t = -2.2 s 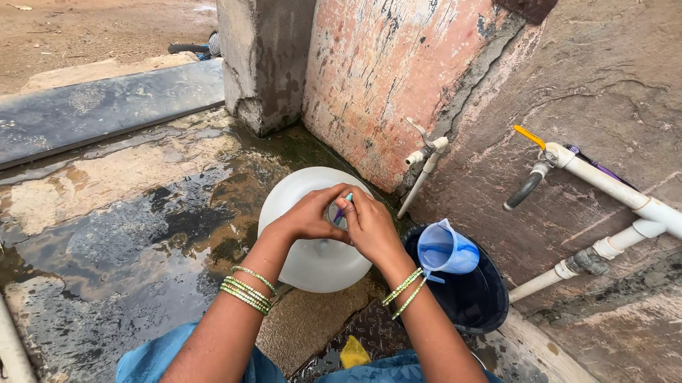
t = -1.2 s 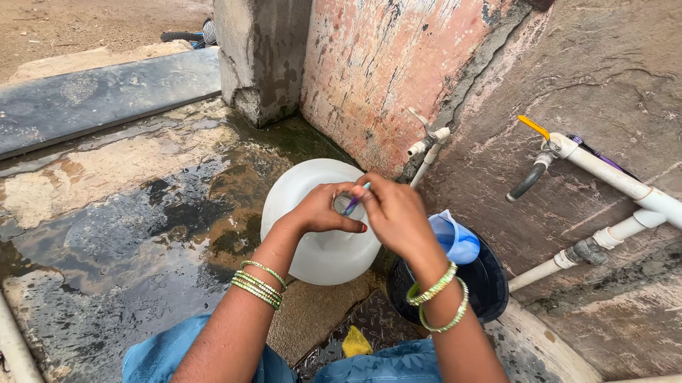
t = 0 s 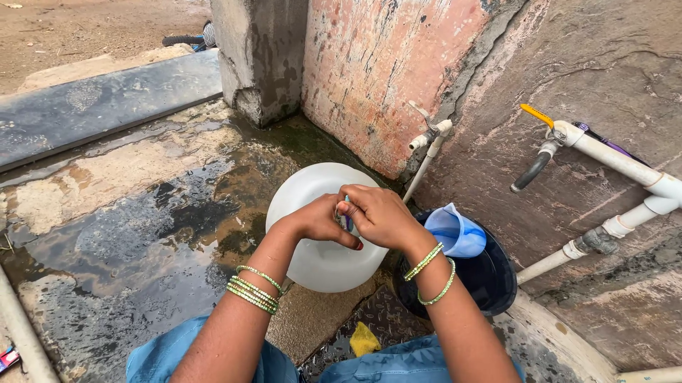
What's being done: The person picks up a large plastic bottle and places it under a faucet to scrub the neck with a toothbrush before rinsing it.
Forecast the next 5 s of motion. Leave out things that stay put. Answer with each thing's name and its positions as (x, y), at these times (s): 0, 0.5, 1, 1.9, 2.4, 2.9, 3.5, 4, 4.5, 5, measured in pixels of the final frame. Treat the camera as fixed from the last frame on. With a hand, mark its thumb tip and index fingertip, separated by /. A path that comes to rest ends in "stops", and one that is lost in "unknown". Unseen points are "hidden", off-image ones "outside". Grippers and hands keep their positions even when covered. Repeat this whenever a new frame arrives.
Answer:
purple and teal toothbrush: (346, 215) (346, 205) (345, 200) (342, 202) (344, 203) (340, 204) (354, 198) (354, 200) (350, 200) (344, 203)
left hand: (355, 248)/(353, 221) (357, 241)/(360, 201) (346, 225)/(344, 189) (357, 228)/(353, 194) (355, 226)/(355, 195) (348, 227)/(354, 192) (354, 232)/(353, 198) (353, 232)/(354, 196) (349, 218)/(341, 182) (360, 245)/(349, 202)
right hand: (341, 205)/(346, 205) (349, 184)/(351, 194) (347, 186)/(350, 191) (347, 179)/(351, 186) (345, 186)/(347, 189) (343, 189)/(346, 192) (354, 181)/(355, 186) (354, 184)/(357, 190) (347, 187)/(349, 189) (345, 186)/(348, 189)

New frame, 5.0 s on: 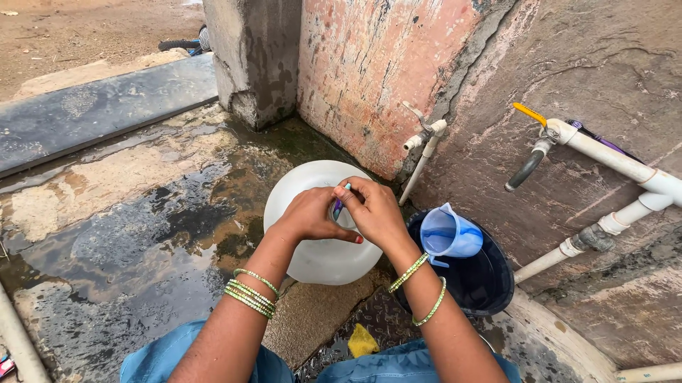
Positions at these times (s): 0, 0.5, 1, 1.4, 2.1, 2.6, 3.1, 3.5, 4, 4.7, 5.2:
purple and teal toothbrush: (339, 204) (343, 209) (338, 211) (341, 206) (344, 215) (342, 206) (347, 205) (350, 199) (349, 200) (359, 191) (345, 201)
left hand: (355, 246)/(345, 204) (352, 238)/(355, 194) (348, 233)/(350, 199) (349, 237)/(350, 196) (353, 240)/(342, 216) (349, 237)/(353, 197) (347, 235)/(351, 193) (352, 221)/(346, 182) (361, 226)/(360, 191) (361, 227)/(360, 202) (358, 232)/(363, 202)
right hand: (339, 188)/(343, 191) (346, 188)/(348, 190) (336, 202)/(339, 197) (341, 191)/(343, 191) (336, 199)/(347, 203) (343, 185)/(346, 191) (349, 187)/(351, 191) (350, 182)/(351, 190) (352, 180)/(354, 185) (362, 167)/(358, 177) (348, 178)/(349, 187)

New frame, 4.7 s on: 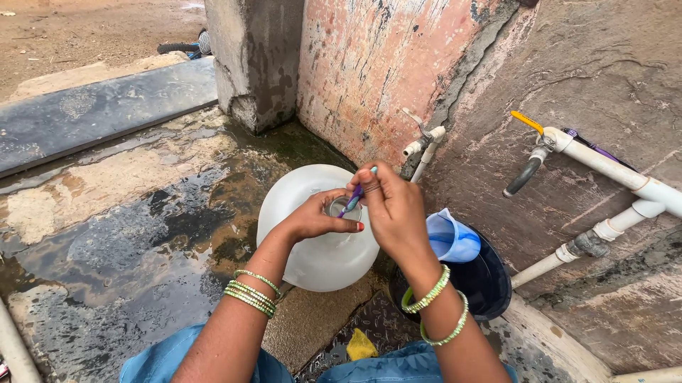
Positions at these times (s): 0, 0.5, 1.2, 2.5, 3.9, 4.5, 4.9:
purple and teal toothbrush: (356, 196) (342, 206) (363, 196) (346, 207) (342, 210) (359, 200) (363, 199)
left hand: (358, 232)/(356, 207) (355, 236)/(359, 206) (357, 236)/(358, 211) (355, 234)/(358, 200) (349, 242)/(355, 191) (363, 231)/(355, 209) (362, 230)/(354, 211)
right hand: (359, 172)/(354, 182) (345, 183)/(345, 192) (373, 168)/(364, 184) (351, 184)/(350, 195) (342, 196)/(343, 199) (366, 176)/(360, 187) (368, 179)/(364, 190)

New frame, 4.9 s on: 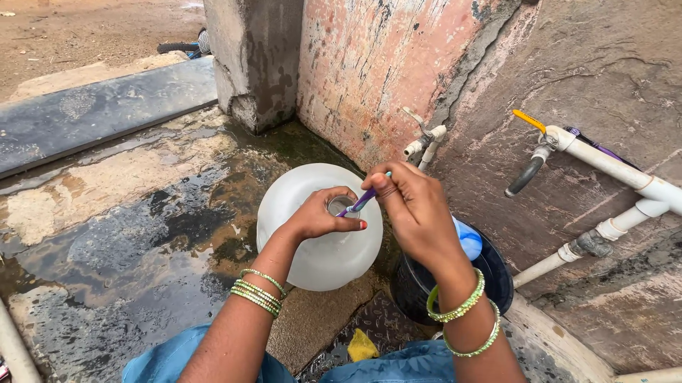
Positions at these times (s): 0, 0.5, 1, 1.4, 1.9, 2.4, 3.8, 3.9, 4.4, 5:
large translucent white plastic bottle: (320, 227) (318, 228) (318, 231) (321, 234) (316, 229) (315, 235) (308, 228) (306, 228) (315, 233) (315, 231)
purple and teal toothbrush: (363, 198) (363, 195) (343, 213) (339, 221) (353, 203) (350, 202) (348, 198) (343, 196) (348, 206) (360, 194)
left hand: (362, 229)/(354, 210) (362, 232)/(353, 214) (360, 235)/(356, 211) (352, 241)/(356, 221) (371, 232)/(358, 194) (359, 228)/(350, 189) (351, 216)/(334, 182) (348, 216)/(338, 183) (364, 241)/(354, 208) (363, 234)/(355, 206)
right hand: (368, 177)/(365, 188) (369, 173)/(366, 185) (346, 195)/(346, 203) (336, 218)/(345, 217) (362, 181)/(354, 195) (357, 188)/(350, 195) (350, 185)/(349, 188) (347, 186)/(345, 188) (354, 185)/(352, 190) (370, 168)/(363, 176)

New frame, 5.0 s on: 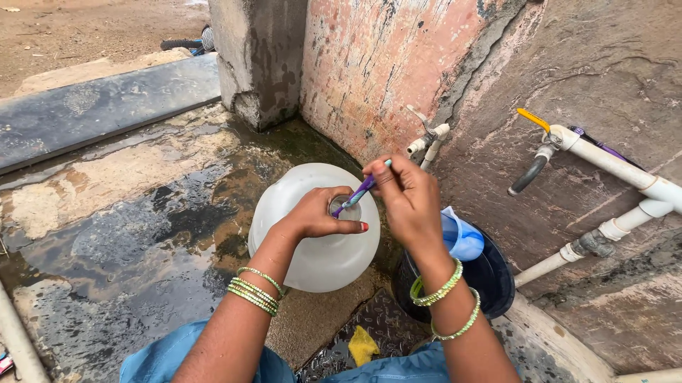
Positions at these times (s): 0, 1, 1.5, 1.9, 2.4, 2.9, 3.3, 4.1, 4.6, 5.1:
purple and teal toothbrush: (360, 190) (348, 201) (339, 197) (358, 186) (349, 196) (346, 202) (359, 191) (353, 190) (362, 190) (362, 192)
left hand: (363, 231)/(356, 203) (350, 225)/(336, 190) (354, 215)/(349, 182) (365, 229)/(350, 198) (364, 233)/(353, 202) (362, 235)/(356, 204) (361, 228)/(350, 197) (361, 228)/(358, 193) (363, 233)/(359, 207) (360, 235)/(359, 208)
right hand: (371, 165)/(364, 173) (349, 187)/(346, 193) (341, 188)/(342, 188) (369, 159)/(366, 171) (364, 171)/(360, 178) (353, 183)/(355, 188) (367, 164)/(366, 177) (365, 168)/(359, 180) (371, 160)/(368, 174) (367, 166)/(367, 176)

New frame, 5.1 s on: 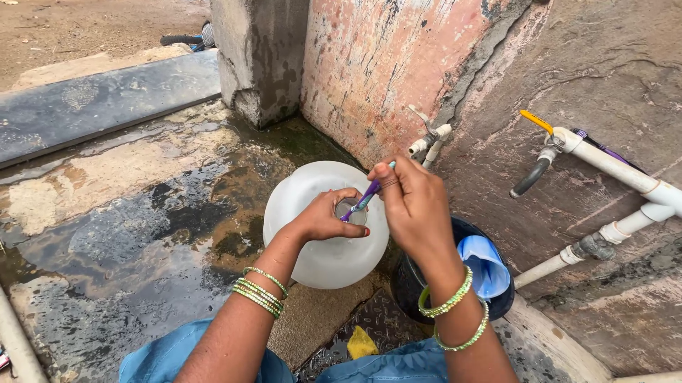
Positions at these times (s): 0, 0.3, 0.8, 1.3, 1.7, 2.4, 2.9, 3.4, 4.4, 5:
purple and teal toothbrush: (368, 194) (350, 200) (344, 201) (366, 190) (371, 192) (359, 196) (351, 200) stops
left hand: (364, 236)/(362, 209) (362, 219)/(349, 188) (361, 235)/(358, 180) (361, 231)/(355, 209) (363, 237)/(357, 215) (369, 229)/(353, 191) (370, 237)/(366, 177) (366, 230)/(364, 203) (362, 212)/(353, 189) (362, 231)/(360, 194)
right hand: (373, 167)/(373, 177) (353, 182)/(357, 189) (353, 185)/(348, 193) (373, 167)/(369, 179) (380, 168)/(374, 181) (361, 179)/(361, 188) (356, 182)/(356, 193) (356, 188)/(357, 193) (352, 190)/(355, 194) (353, 185)/(350, 194)

